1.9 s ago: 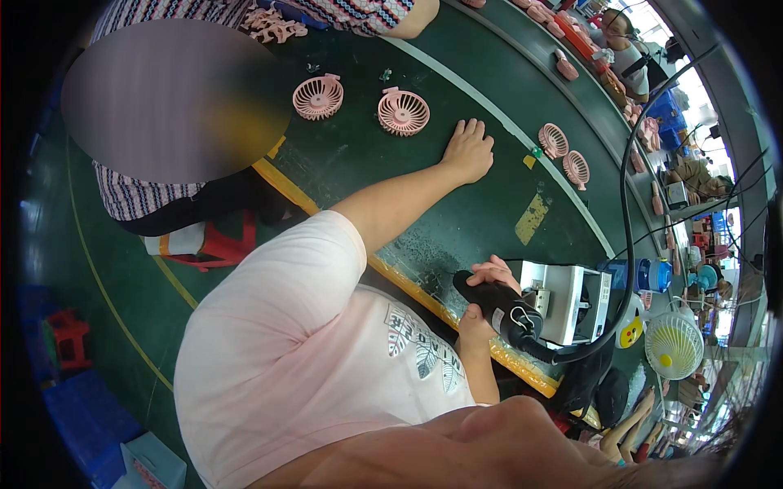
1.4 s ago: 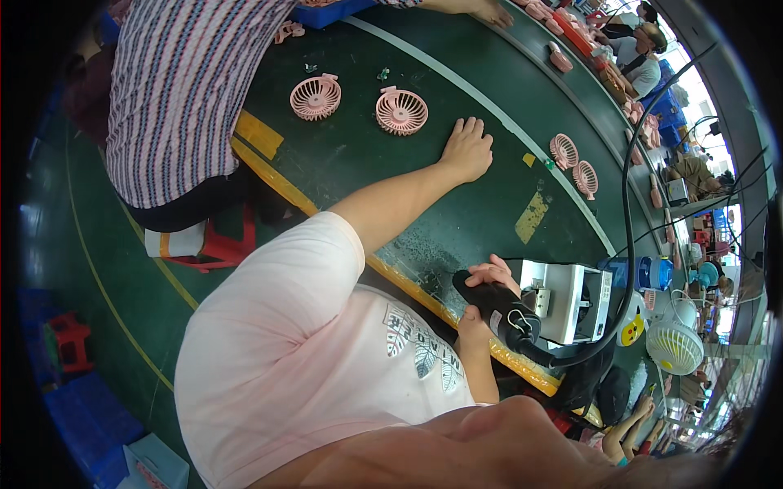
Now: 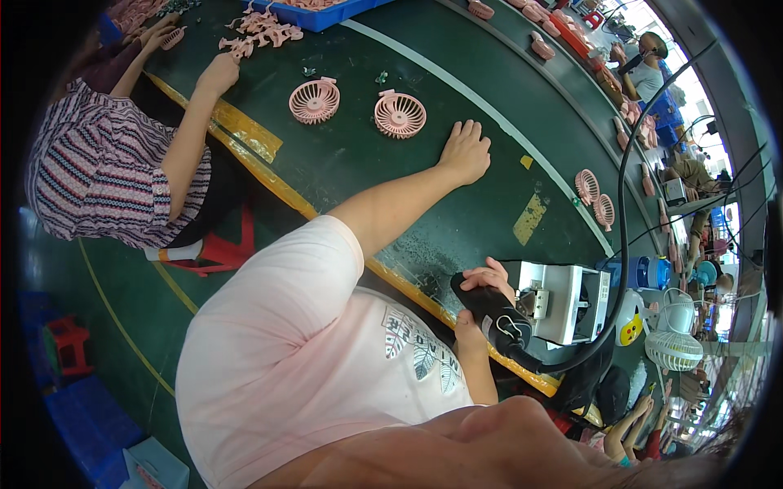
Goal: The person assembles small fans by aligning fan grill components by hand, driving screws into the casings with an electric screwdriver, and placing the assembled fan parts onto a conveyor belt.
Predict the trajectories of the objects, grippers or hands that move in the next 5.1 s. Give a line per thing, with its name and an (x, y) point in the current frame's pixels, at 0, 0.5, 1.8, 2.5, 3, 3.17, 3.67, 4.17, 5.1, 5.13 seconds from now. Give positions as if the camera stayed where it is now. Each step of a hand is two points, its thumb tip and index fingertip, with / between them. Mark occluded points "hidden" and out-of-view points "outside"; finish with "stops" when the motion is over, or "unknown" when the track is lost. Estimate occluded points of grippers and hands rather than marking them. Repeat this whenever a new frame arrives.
black electric screwdriver: (495, 314) (497, 327) (505, 330) (587, 372) (561, 347) (541, 344) (534, 327) (595, 342) (534, 319) (540, 322)
pink fan grill casing: (313, 101) (313, 101) (312, 102) (454, 255) (477, 299) (474, 300) (476, 296) (479, 295) (469, 310) (469, 309)
left hand: (486, 155)/(481, 145) (487, 155)/(482, 144) (372, 134)/(361, 96) (429, 278)/(439, 271) (449, 312)/(457, 304) (450, 312)/(453, 304) (448, 313)/(454, 306) (446, 316)/(457, 309) (443, 312)/(452, 307) (442, 312)/(450, 306)
right hand: (453, 313)/(482, 275) (455, 325)/(485, 286) (464, 336)/(492, 292) (580, 400)/(601, 342) (567, 370)/(572, 317) (538, 367)/(547, 311) (524, 344)/(532, 297) (598, 359)/(602, 315) (525, 336)/(535, 286) (532, 338)/(541, 288)

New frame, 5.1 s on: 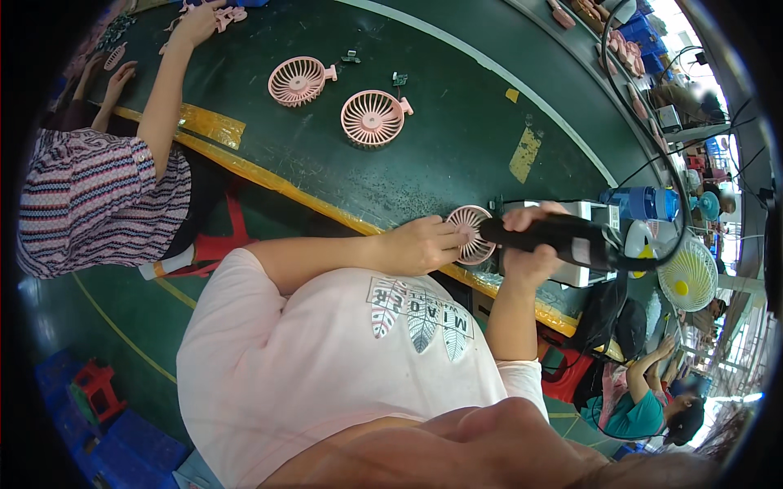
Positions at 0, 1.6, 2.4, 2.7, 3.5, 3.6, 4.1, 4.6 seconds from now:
black electric screwdriver: (553, 238) (546, 244) (604, 267) (555, 239) (564, 257) (557, 260) (544, 258) (565, 259)
pink fan grill casing: (470, 235) (621, 152) stops
pink fan grill casing: (372, 119) (476, 221) (477, 231) (476, 230) (478, 228) (478, 229) (480, 230) (502, 93)
left hand: (445, 258)/(453, 250) (462, 257)/(460, 246) (451, 255)/(456, 248) (451, 255)/(458, 247) (453, 255)/(460, 248) (456, 255)/(457, 249) (455, 255)/(458, 249) (463, 139)/(483, 101)
right hand: (549, 255)/(546, 203) (534, 262)/(531, 216) (614, 290)/(607, 238) (547, 256)/(547, 205) (573, 279)/(562, 222) (563, 281)/(557, 226) (529, 274)/(531, 230) (571, 279)/(562, 221)

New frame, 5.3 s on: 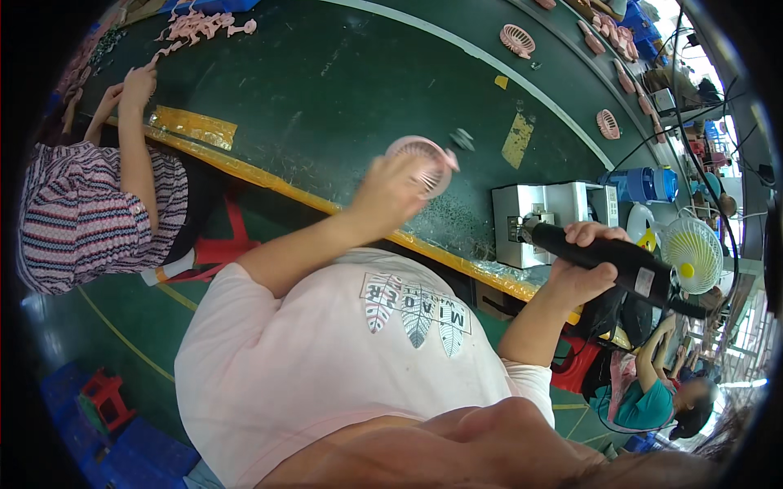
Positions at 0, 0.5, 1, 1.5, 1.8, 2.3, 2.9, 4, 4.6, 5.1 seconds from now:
black electric screwdriver: (603, 258) (544, 258) (523, 246) (596, 274) (582, 256) (527, 192) (577, 232) (529, 228) (524, 233) (516, 242)
pink fan grill casing: (418, 167) (463, 215) (467, 215) (465, 214) (467, 215) (470, 222) (425, 114) (414, 98) stops
left hand: (423, 201)/(422, 192) (446, 246)/(446, 235) (449, 247)/(449, 234) (441, 244)/(445, 235) (440, 243)/(442, 238) (441, 242)/(444, 233) (420, 128)/(421, 118) (361, 418)/(405, 422) (360, 354)/(391, 358) (268, 92)/(262, 74)
right hand: (611, 278)/(607, 230) (540, 284)/(540, 221) (488, 274)/(502, 219) (604, 304)/(610, 248) (597, 284)/(588, 222) (507, 205)/(513, 165) (591, 252)/(580, 195) (511, 240)/(518, 195) (499, 244)/(516, 198) (484, 260)/(498, 203)

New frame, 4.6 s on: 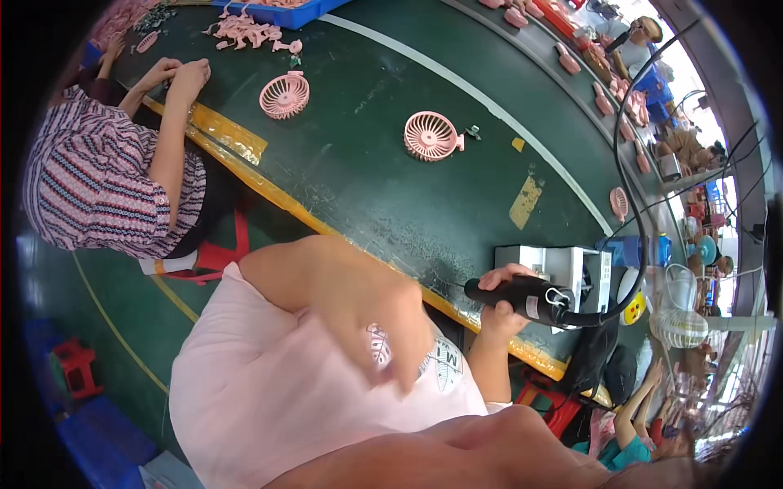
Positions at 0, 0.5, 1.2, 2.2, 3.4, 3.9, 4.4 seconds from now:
black electric screwdriver: (520, 297) (512, 305) hidden (491, 350) (505, 324) (492, 317) (499, 297)
pink fan grill casing: (284, 95) (291, 96) (340, 146) stops
left hand: (368, 388)/(396, 395) (302, 125)/(300, 106) (319, 392)/(481, 287) outside (365, 329)/(419, 336) (358, 323)/(413, 320) (191, 175)/(221, 127)
right hand: (497, 305)/(516, 265) (482, 318)/(500, 268) (505, 287)/(501, 260) (440, 373)/(471, 321) (454, 332)/(479, 286) (456, 333)/(482, 288) (455, 308)/(487, 265)

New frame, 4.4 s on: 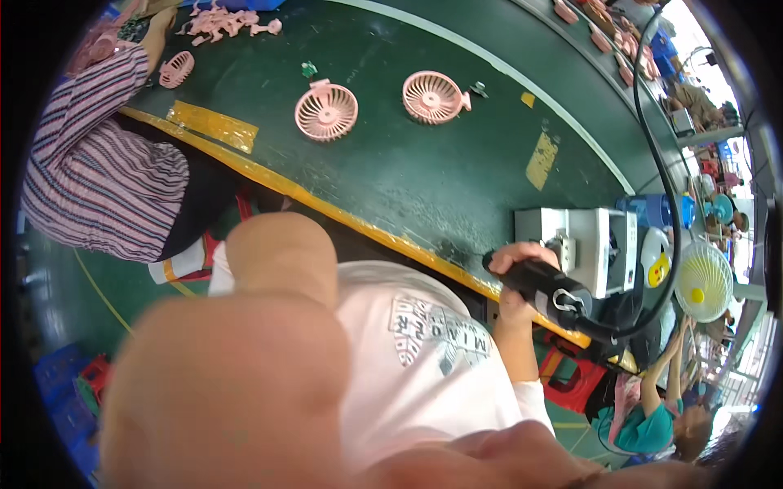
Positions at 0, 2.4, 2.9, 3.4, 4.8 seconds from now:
left hand: (250, 411)/(272, 427) (386, 125)/(405, 57) (175, 47)/(181, 43) (179, 47)/(182, 47) (191, 44)/(182, 21)

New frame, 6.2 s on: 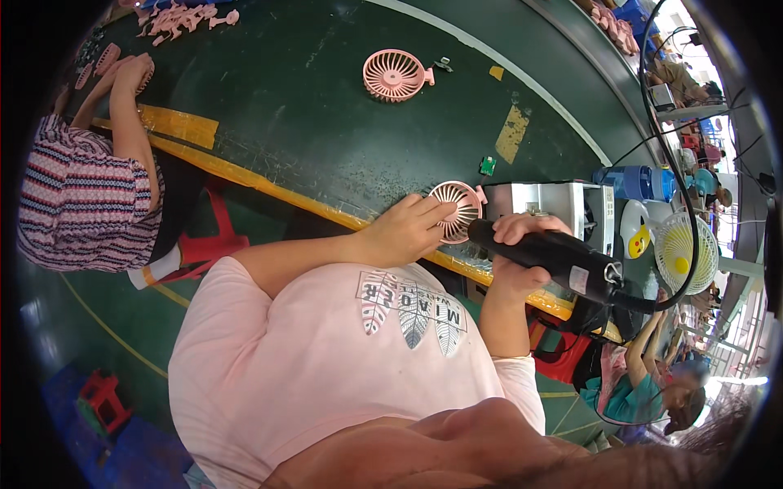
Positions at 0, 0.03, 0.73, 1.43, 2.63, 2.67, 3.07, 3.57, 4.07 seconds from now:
black electric screwdriver: (551, 257) (546, 256) (554, 229) (565, 250) (546, 243) (540, 241) (511, 261) (585, 288) (574, 260)
pink fan grill casing: (454, 211) (455, 211) (448, 198) (450, 229) (368, 119) (364, 111) outside stops
pink fan grill casing: hidden hidden hidden (318, 71) (318, 71) (318, 71) (318, 71) (369, 121) (457, 217)
left hand: (436, 243)/(435, 234) (436, 243)/(435, 234) (435, 241)/(438, 230) (430, 252)/(441, 241) (394, 182)/(389, 177) (392, 168)/(386, 163) (441, 148)/(466, 125) (370, 161)/(370, 148) (438, 243)/(442, 236)
right hand: (545, 293)/(544, 219) (540, 292)/(541, 218) (561, 262)/(548, 197) (575, 284)/(568, 215) (540, 265)/(540, 207) (530, 262)/(531, 206) (479, 280)/(495, 219) (590, 334)/(595, 258) (589, 291)/(577, 228)

